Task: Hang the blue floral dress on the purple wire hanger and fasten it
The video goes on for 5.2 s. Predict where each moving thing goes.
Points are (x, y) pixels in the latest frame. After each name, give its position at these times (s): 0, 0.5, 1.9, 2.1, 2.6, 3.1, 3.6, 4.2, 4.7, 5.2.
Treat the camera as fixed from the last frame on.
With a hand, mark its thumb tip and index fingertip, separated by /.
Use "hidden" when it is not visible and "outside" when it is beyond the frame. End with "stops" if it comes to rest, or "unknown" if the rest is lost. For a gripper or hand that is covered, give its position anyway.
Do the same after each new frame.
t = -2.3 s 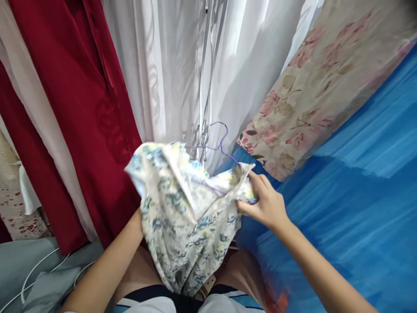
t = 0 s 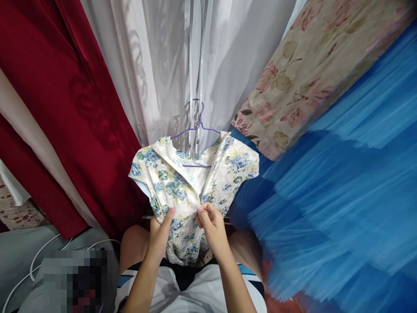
blue floral dress: (190, 196) (202, 192) (195, 184) (197, 183) (202, 183) (206, 196) (213, 195) (202, 241) (218, 249) (194, 202)
left hand: (172, 208)/(169, 202) (192, 218)/(188, 208) (194, 201)/(195, 196) (191, 157)/(194, 147) (167, 131)/(168, 133) (161, 164)/(162, 164) (194, 189)/(196, 192) (209, 213)/(213, 202) (190, 243)/(176, 249) (156, 174)/(153, 171)
right hand: (199, 208)/(200, 216) (198, 215)/(199, 221) (204, 146)/(203, 151) (203, 149)/(202, 153) (202, 165)/(202, 169) (201, 183)/(203, 187) (228, 201)/(227, 208) (212, 227)/(199, 229) (242, 228)/(236, 234) (219, 169)/(216, 161)

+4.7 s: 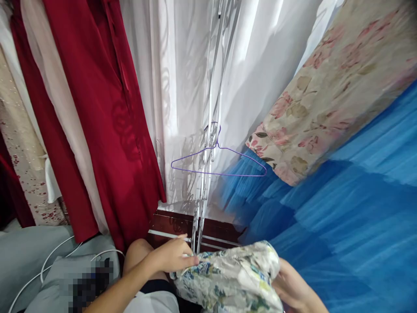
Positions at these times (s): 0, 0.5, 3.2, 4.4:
blue floral dress: (231, 278) (207, 221) hidden (198, 220)
purple wire hanger: (218, 159) (218, 159) hidden (208, 160)
left hand: (201, 266)/(185, 271) (172, 187)/(169, 184) unknown
right hand: (259, 258)/(251, 263) (234, 190)/(231, 181) (265, 281)/(218, 244) (211, 248)/(212, 250)

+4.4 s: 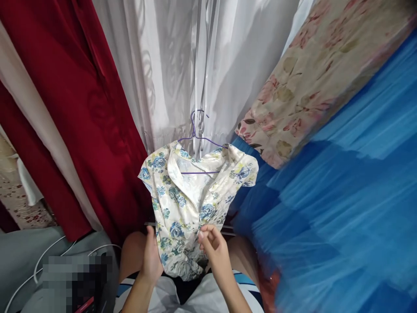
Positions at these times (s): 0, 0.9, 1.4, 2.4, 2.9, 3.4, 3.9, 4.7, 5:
blue floral dress: (189, 209) (189, 206) (194, 199) (193, 197) (193, 198) (191, 194) (190, 190) (190, 188) (194, 189)
left hand: (166, 223)/(175, 219) (165, 225)/(151, 215) (200, 227)/(204, 218) (201, 226)/(203, 228) (198, 226)/(198, 226) (195, 224)/(195, 225) (195, 219)/(196, 220) (195, 202)/(197, 200) (199, 158)/(202, 159)
right hand: (202, 233)/(203, 235) (205, 225)/(209, 236) (208, 226)/(211, 237) (208, 214)/(207, 221) (205, 205)/(204, 211) (201, 185)/(203, 191) (200, 162)/(204, 168) stops

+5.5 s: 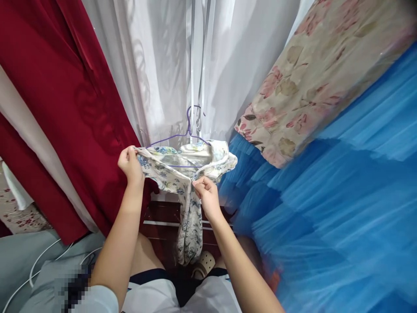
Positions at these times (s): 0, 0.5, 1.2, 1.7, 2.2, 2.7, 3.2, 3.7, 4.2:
blue floral dress: (188, 184) (199, 203) (200, 240) (222, 232) (191, 203) (190, 206) (193, 187) (189, 198) (188, 199)
left hand: (132, 148)/(135, 147) (158, 178)/(158, 178) (204, 221)/(202, 195) (186, 241)/(184, 238) (169, 198)/(167, 186) (154, 205)/(148, 213) (146, 147)/(149, 148) (156, 136)/(159, 138) (164, 146)/(167, 144)
right hand: (193, 182)/(198, 189) (221, 197)/(224, 203) (203, 214)/(196, 211) (236, 204)/(234, 203) (212, 140)/(214, 141) (209, 149)/(207, 150) (209, 148)/(207, 150) (209, 158)/(205, 163) unknown

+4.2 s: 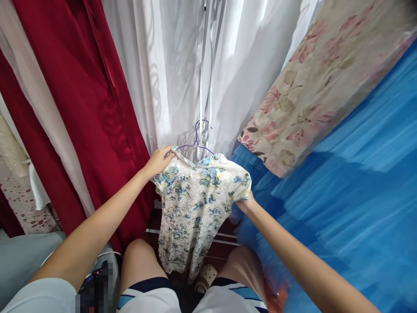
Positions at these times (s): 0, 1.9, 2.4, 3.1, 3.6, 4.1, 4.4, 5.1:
blue floral dress: (195, 204) (192, 213) (195, 208) (195, 209) (198, 211) (210, 200) (207, 199) (204, 198)
purple wire hanger: (197, 151) (212, 156) (202, 156) (207, 157) stops
left hand: (174, 155)/(177, 153) (149, 178)/(172, 179) (165, 197)/(164, 190) (174, 218)/(172, 212) (172, 221)/(161, 212) (206, 232)/(206, 231) (205, 231)/(204, 235) (199, 210)/(200, 207)

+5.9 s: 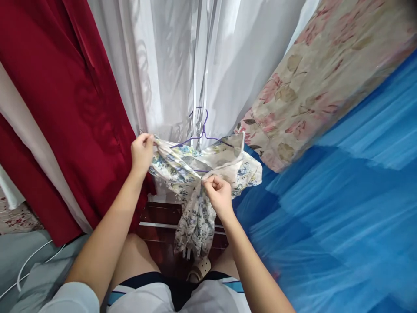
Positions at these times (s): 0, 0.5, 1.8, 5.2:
blue floral dress: (201, 187) (210, 201) (218, 256) hidden
left hand: (153, 139)/(155, 141) (162, 177)/(163, 179) (186, 275)/(189, 268) unknown
right hand: (203, 181)/(207, 189) (218, 200)/(221, 209) unknown

